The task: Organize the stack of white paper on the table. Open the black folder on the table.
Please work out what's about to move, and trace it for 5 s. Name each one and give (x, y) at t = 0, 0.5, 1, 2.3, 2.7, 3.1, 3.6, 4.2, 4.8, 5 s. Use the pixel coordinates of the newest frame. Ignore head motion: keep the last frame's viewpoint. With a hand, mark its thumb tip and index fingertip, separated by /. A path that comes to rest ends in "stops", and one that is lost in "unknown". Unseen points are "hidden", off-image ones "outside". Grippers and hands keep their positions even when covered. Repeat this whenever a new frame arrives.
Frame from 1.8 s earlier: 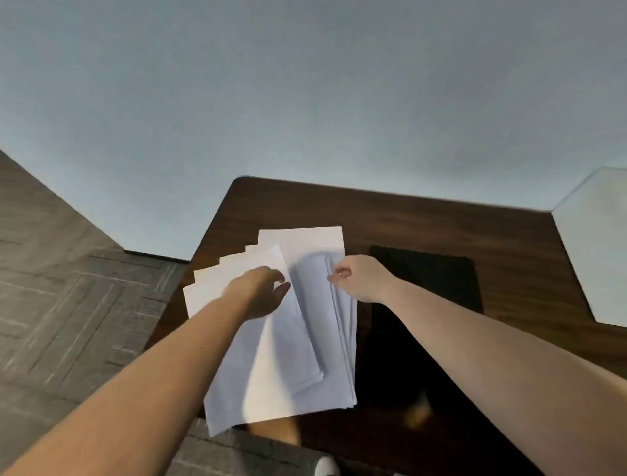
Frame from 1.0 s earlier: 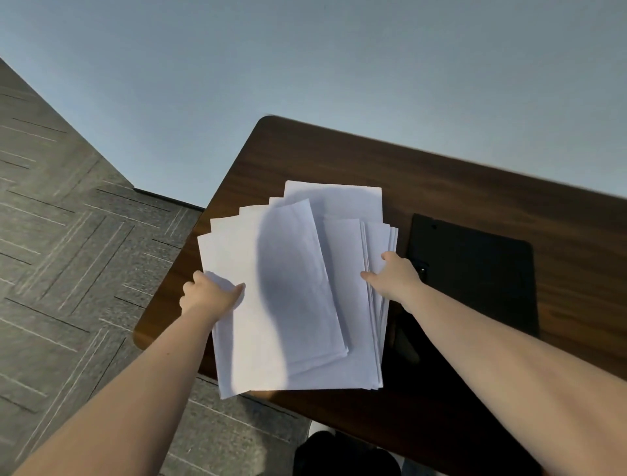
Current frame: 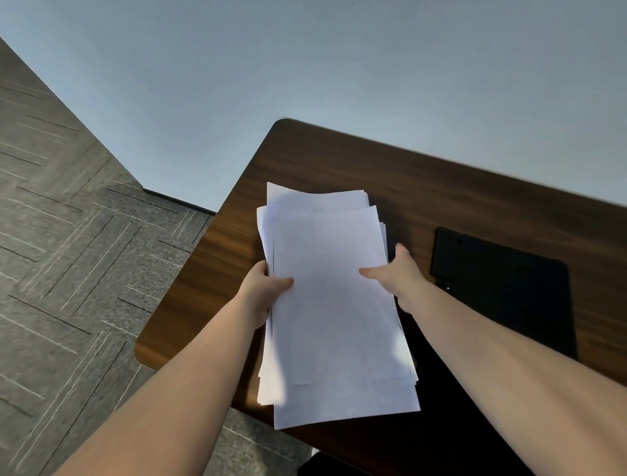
stack of white paper: (331, 304) (332, 200) (331, 185) (333, 194) (329, 205) (361, 208) (481, 241) outside (605, 380) (602, 373)
black clip folder: (502, 312) (502, 312) (502, 312) (502, 312) (502, 312) (502, 312) (502, 312) (502, 312) (482, 338) (478, 327)
left hand: (296, 280)/(287, 268) (288, 212)/(292, 194) (287, 181)/(276, 155) (229, 98)/(246, 145) (291, 213)/(284, 201) (325, 199)/(307, 192) (421, 210)/(409, 203) (498, 328)/(479, 296) (459, 315)/(431, 313) (443, 296)/(417, 284)
right hand: (358, 267)/(396, 244) (378, 213)/(373, 195) (379, 186)/(379, 163) (362, 205)/(372, 182) (360, 215)/(367, 197) (404, 198)/(403, 195) (506, 227)/(510, 216) outside outside outside

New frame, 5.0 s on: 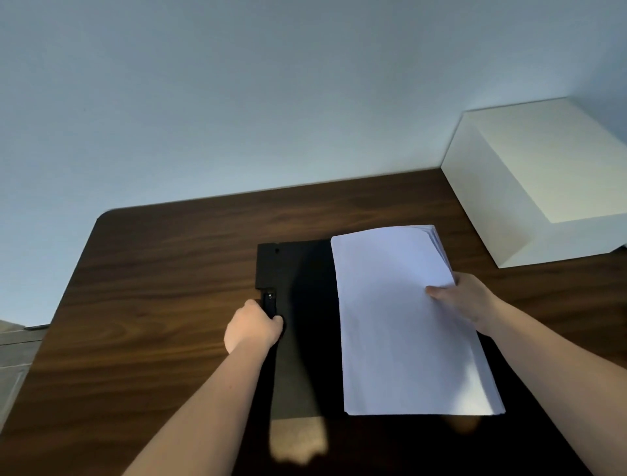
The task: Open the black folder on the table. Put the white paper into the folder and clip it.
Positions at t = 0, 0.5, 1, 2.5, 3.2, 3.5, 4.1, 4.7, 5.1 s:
stack of white paper: (404, 320) (401, 317) (391, 313) (387, 311) (385, 310) (378, 286) (288, 284) (288, 273) (287, 281)
black clip folder: (318, 327) (294, 319) (282, 316) (258, 292) (255, 291) (243, 286) (164, 300) (184, 307) (178, 311)
left hand: (275, 315)/(254, 315) (271, 332)/(272, 299) (296, 399)/(295, 332) (312, 322)/(278, 290) (307, 306)/(294, 313) (237, 259)/(229, 271) (98, 309)/(61, 280) (230, 265)/(209, 264) (224, 273)/(206, 278)
right hand: (426, 289)/(430, 285) (423, 283)/(424, 280) (410, 280)/(413, 279) (407, 281)/(412, 278) (405, 282)/(411, 280) (390, 260)/(397, 260) (298, 254)/(311, 249) (300, 244)/(307, 240) (300, 249)/(304, 245)

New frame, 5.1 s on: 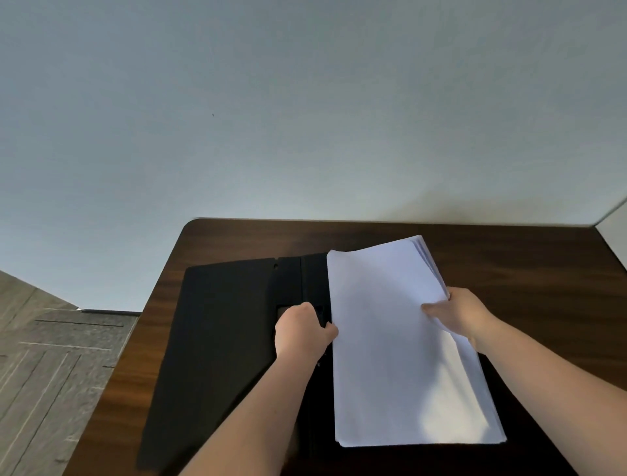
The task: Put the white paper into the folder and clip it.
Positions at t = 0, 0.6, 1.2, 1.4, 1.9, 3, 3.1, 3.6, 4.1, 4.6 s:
stack of white paper: (400, 343) (385, 355) (384, 350) (383, 350) (382, 349) (386, 351) (387, 351) (391, 349) (396, 348) hidden
black clip folder: (266, 355) (257, 352) (256, 353) (256, 352) (263, 352) (268, 359) (267, 360) (266, 352) (296, 337) (407, 350)
left hand: (327, 320)/(312, 326) (319, 321)/(316, 335) (320, 323)/(311, 334) (321, 323)/(311, 337) (331, 327)/(313, 329) (231, 334)/(167, 359) (230, 335)/(164, 363) (202, 309)/(165, 330) (286, 260)/(278, 270) (365, 312)/(332, 300)
right hand: (424, 308)/(424, 301) (409, 317)/(411, 313) (407, 314)/(408, 310) (407, 314)/(409, 308) (403, 306)/(409, 302) (436, 321)/(433, 316) (436, 320)/(434, 316) (438, 321)/(430, 316) (447, 324)/(440, 317) (472, 324)/(466, 309)

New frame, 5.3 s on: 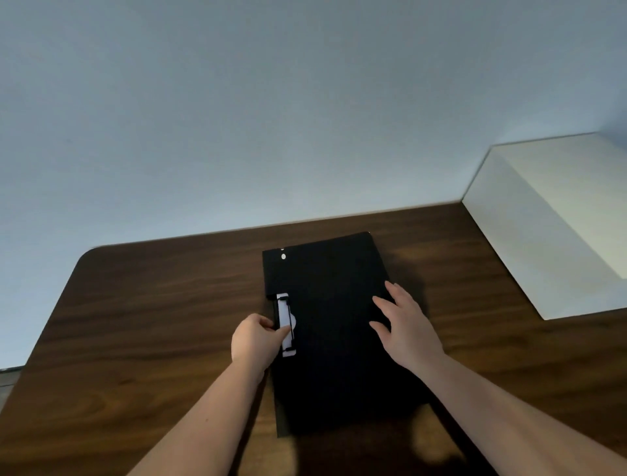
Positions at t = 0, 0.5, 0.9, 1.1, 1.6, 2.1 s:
black clip folder: (338, 329) (401, 292) (430, 274) (446, 270) (447, 271) (466, 271)
left hand: (287, 324)/(271, 322) (348, 299)/(337, 279) (374, 265)/(368, 253) (385, 262)/(382, 250) (385, 257)/(389, 259) (360, 242)/(371, 253)
right hand: (371, 318)/(373, 289) (416, 325)/(409, 287) (434, 295)/(439, 264) (452, 288)/(455, 260) (451, 289)/(455, 263) (473, 263)/(484, 279)

